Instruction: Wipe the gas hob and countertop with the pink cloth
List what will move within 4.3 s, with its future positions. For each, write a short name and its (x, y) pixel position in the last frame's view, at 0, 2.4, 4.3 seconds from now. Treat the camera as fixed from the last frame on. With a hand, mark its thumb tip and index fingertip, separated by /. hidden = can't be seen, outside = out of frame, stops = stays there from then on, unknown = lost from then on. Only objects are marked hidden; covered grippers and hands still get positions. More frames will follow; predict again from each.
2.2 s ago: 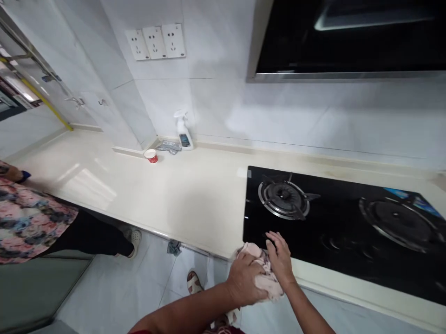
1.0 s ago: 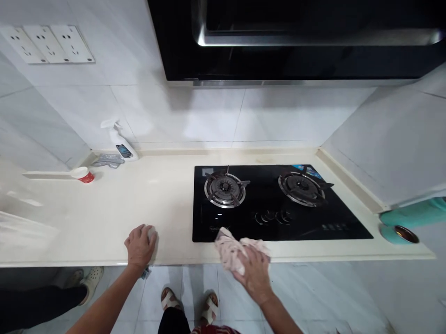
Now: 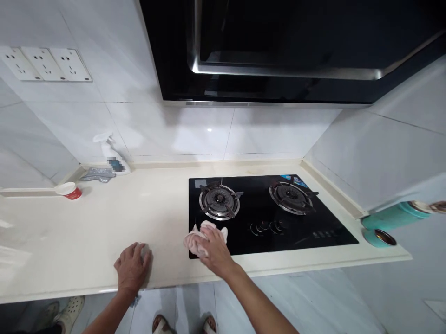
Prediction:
pink cloth: (205, 239) (287, 276) (162, 283)
left hand: (145, 253)/(144, 247) (148, 250)/(145, 245) (158, 288)/(173, 279)
right hand: (201, 259)/(194, 244) (300, 253)/(306, 252) (172, 302)/(160, 278)

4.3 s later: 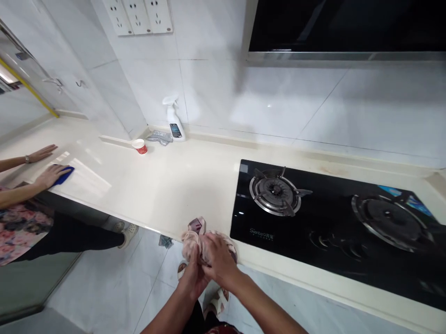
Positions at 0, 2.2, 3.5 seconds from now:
pink cloth: (202, 242) (145, 218) (192, 211)
left hand: (199, 244)/(211, 243) (147, 222)/(140, 215) (177, 204)/(177, 190)

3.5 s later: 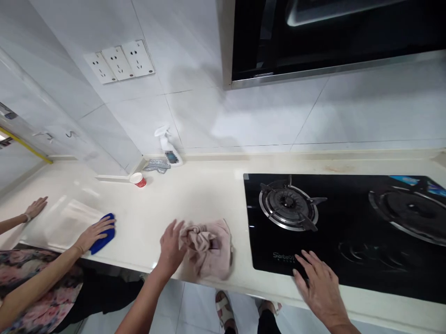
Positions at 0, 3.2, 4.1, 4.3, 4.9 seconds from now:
pink cloth: (208, 248) (196, 224) (275, 243) (270, 242) (239, 192)
left hand: (190, 243)/(186, 226) (207, 228)/(203, 218) (256, 249)/(258, 235) (210, 240)/(213, 229) (201, 233)/(202, 225)

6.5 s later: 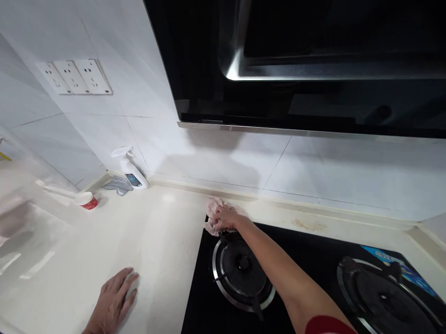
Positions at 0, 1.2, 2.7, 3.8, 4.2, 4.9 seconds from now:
pink cloth: (217, 215) (301, 305) hidden outside outside outside
left hand: (132, 291)/(138, 277) (136, 285)/(140, 270) (136, 291)/(141, 277) (139, 282)/(142, 270) (170, 305)/(173, 286) (170, 307)/(172, 287)
right hand: (215, 232)/(216, 227) (283, 318)/(288, 321) unknown

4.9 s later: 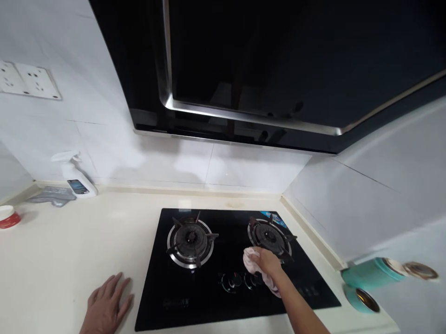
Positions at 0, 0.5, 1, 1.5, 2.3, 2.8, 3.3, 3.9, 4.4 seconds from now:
pink cloth: (259, 267) (233, 226) (217, 226) (226, 262) (256, 327) (241, 246) (239, 260) (232, 229) (257, 255)
right hand: (253, 254)/(251, 249) (229, 216)/(234, 212) (212, 228)/(208, 221) (224, 282)/(213, 280) outside/(244, 323) (241, 238)/(246, 232) (243, 270)/(235, 256) (236, 239)/(228, 229) (268, 267)/(255, 256)

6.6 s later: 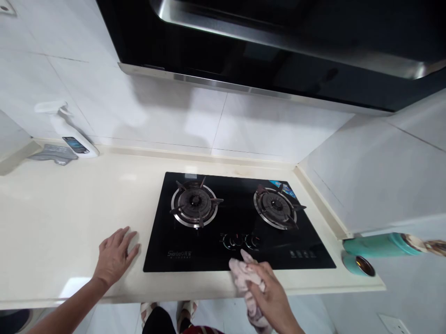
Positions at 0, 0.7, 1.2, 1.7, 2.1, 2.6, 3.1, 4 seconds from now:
pink cloth: (249, 283) (243, 285) (247, 264) (175, 274) (174, 240) (117, 250) (130, 204) hidden
left hand: (136, 244)/(135, 234) (136, 245)/(135, 234) (137, 245)/(135, 234) (131, 248)/(135, 235) (129, 274)/(135, 253) (126, 288)/(126, 250) (135, 203)/(138, 200) unknown
right hand: (251, 279)/(243, 265) (251, 293)/(241, 277) (234, 269)/(241, 256) (180, 264)/(183, 248) (162, 242)/(170, 230) (146, 249)/(150, 240) (172, 259)/(180, 242) (173, 259)/(182, 244)

